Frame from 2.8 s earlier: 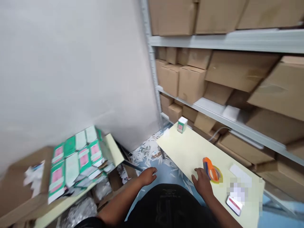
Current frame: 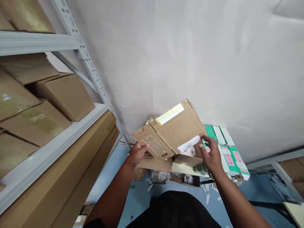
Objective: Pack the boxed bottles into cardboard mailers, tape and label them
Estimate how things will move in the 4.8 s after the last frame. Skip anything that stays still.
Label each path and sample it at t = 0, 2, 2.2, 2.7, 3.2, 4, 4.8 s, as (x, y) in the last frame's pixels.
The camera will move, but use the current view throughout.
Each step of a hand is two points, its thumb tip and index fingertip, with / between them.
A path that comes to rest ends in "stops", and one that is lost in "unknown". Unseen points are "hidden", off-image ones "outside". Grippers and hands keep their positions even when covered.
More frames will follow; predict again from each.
brown cardboard mailer box: (171, 131) outside outside outside outside outside outside
left hand: (149, 144)/(151, 137) outside outside outside outside outside outside
right hand: (201, 145)/(204, 137) outside outside outside outside outside unknown

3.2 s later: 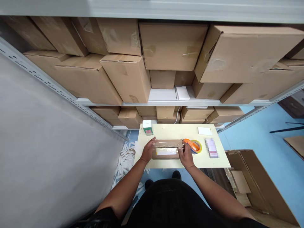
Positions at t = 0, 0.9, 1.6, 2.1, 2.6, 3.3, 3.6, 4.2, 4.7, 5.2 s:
brown cardboard mailer box: (168, 149) (171, 147) (170, 147) (169, 150) (169, 150) (167, 152) (166, 156) (167, 158) (169, 161) (171, 160)
orange and blue tape dispenser: (193, 146) (192, 145) (193, 144) (193, 144) (192, 145) (179, 146) (171, 147) (165, 150) (167, 153) (168, 151)
left hand: (154, 144)/(158, 141) (163, 146)/(164, 141) (162, 146)/(164, 141) (164, 147)/(165, 142) (162, 149)/(163, 145) (162, 150)/(164, 148) (157, 145)/(162, 149) (156, 146)/(158, 149) (153, 152)/(155, 154) (164, 163)/(161, 146)
right hand: (180, 147)/(181, 142) (190, 150)/(192, 148) unknown

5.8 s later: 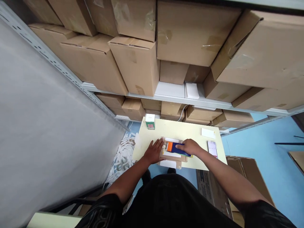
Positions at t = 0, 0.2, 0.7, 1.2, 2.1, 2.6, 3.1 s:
brown cardboard mailer box: (172, 156) (173, 151) (175, 150) (175, 149) (177, 148) (175, 151) (177, 152)
orange and blue tape dispenser: (177, 148) (197, 151) (197, 155) (198, 153) (199, 149) stops
left hand: (165, 159)/(165, 142) (164, 158)/(165, 141) (165, 157)/(166, 140) (166, 156)/(165, 140) (160, 140)/(163, 143) (161, 145)/(162, 149) (163, 139)/(166, 144)
right hand: (176, 146)/(183, 150) (195, 148)/(203, 154) (194, 151)/(202, 155) (201, 151)/(201, 157) unknown

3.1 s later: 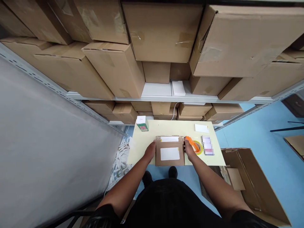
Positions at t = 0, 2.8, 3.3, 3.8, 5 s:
brown cardboard mailer box: (170, 151) outside (120, 215) outside hidden
left hand: (155, 139)/(159, 144) outside outside outside unknown

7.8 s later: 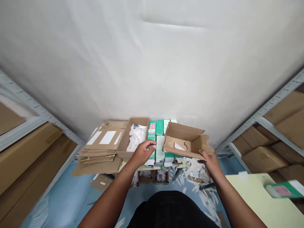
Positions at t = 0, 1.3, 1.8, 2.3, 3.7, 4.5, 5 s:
brown cardboard mailer box: (186, 142) outside (300, 225) (296, 214) outside (302, 214) (290, 216)
green and white boxed bottle: (284, 190) (284, 190) (284, 190) (284, 190) outside (295, 213) (285, 214)
small white paper strip: (179, 146) (278, 227) (290, 223) (285, 212) hidden hidden hidden
left hand: (155, 146)/(156, 145) (256, 204)/(267, 199) (277, 199)/(280, 197) (285, 176)/(281, 177) (300, 195)/(295, 192) (272, 188)/(274, 187) (270, 195)/(266, 193)
right hand: (199, 150)/(197, 152) outside outside outside outside outside outside

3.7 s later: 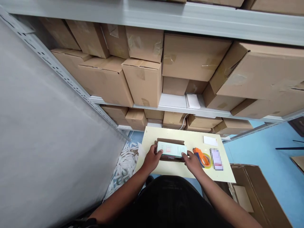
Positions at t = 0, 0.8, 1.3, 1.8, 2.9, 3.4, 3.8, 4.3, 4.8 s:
brown cardboard mailer box: (171, 150) (170, 152) (170, 155) (173, 156) outside outside hidden hidden hidden
green and white boxed bottle: (171, 149) (170, 154) (170, 155) (170, 157) outside outside outside hidden hidden
left hand: (161, 150)/(160, 147) (156, 155)/(155, 150) (160, 156)/(159, 152) (157, 171)/(157, 165) unknown
right hand: (183, 153)/(182, 155) (185, 156)/(186, 158) (181, 157)/(180, 157) (184, 153)/(183, 152) outside outside outside unknown

